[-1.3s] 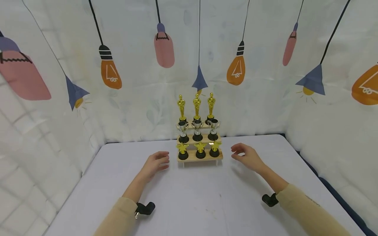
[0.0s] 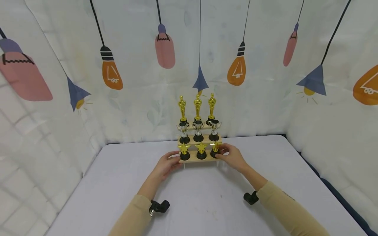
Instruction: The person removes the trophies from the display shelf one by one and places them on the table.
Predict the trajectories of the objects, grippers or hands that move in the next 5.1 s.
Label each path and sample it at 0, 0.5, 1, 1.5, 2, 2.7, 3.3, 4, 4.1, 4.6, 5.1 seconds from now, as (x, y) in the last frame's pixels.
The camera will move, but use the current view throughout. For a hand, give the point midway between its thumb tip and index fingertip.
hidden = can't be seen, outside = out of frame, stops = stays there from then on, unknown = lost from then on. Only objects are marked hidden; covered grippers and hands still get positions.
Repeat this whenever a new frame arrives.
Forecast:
gold star trophy: (216, 149) (216, 149) (216, 150) (217, 150) (219, 148) (220, 151) (203, 162) (192, 168) (192, 169) (189, 170) (187, 170)
right hand: (211, 153) (210, 154) (210, 154) (211, 153) (214, 152) (215, 157) (198, 168) (187, 172) (186, 174) (182, 172) (182, 173)

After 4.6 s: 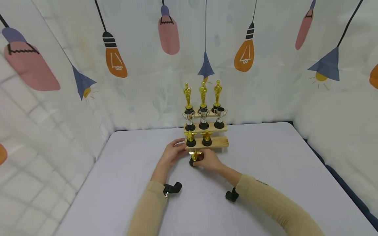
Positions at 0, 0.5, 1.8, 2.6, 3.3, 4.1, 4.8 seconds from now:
gold star trophy: (207, 138) (207, 138) (207, 138) (206, 139) (206, 139) (209, 143) (208, 152)
right hand: (188, 159) (187, 161) (207, 140) (202, 142) (201, 143) (205, 147) (203, 156)

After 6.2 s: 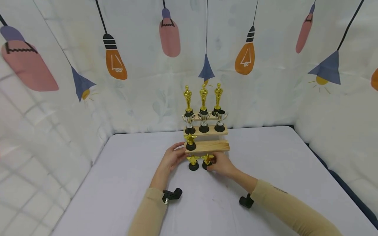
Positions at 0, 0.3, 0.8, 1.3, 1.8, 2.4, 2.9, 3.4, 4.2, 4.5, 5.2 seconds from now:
gold star trophy: (191, 142) (191, 142) (191, 142) (191, 142) (191, 142) (190, 143) (190, 143) (190, 143) (193, 144) (196, 144) (204, 144)
right hand: (203, 166) (205, 164) (206, 152) (195, 146) (190, 146) (188, 147) (186, 146) (185, 146) (188, 147) (191, 147) (199, 146)

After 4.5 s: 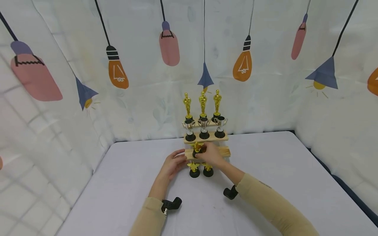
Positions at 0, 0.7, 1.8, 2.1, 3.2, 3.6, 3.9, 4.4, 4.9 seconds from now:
gold star trophy: (197, 150) (204, 150) (213, 152) (216, 155) (225, 161) (224, 163) (223, 164) stops
right hand: (191, 153) (199, 151) (209, 154) (212, 156) (219, 165) (219, 167) stops

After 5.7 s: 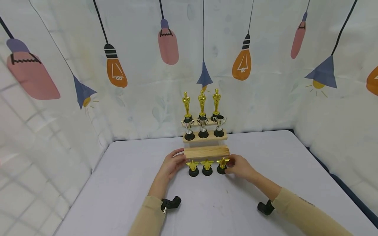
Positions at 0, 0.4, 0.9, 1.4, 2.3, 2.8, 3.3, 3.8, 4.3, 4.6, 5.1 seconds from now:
silver cup trophy: (220, 126) (220, 126) (220, 126) (220, 126) (219, 127) (219, 126) (218, 127) (219, 127) (221, 129) (222, 130) (220, 134)
right hand: (221, 168) (226, 160) (225, 144) (221, 134) (215, 130) (213, 130) (212, 130) (213, 132) (215, 134) (216, 135) (214, 140)

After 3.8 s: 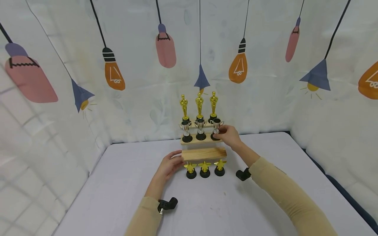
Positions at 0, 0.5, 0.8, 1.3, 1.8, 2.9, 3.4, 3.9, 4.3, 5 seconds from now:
silver cup trophy: (216, 129) (218, 131) (219, 132) (217, 135) (213, 144) (206, 162) (200, 170) (196, 176) (193, 179) (191, 180)
right hand: (210, 133) (213, 135) (213, 137) (212, 142) (208, 151) (200, 167) (194, 176) (190, 184) (186, 187) (184, 188)

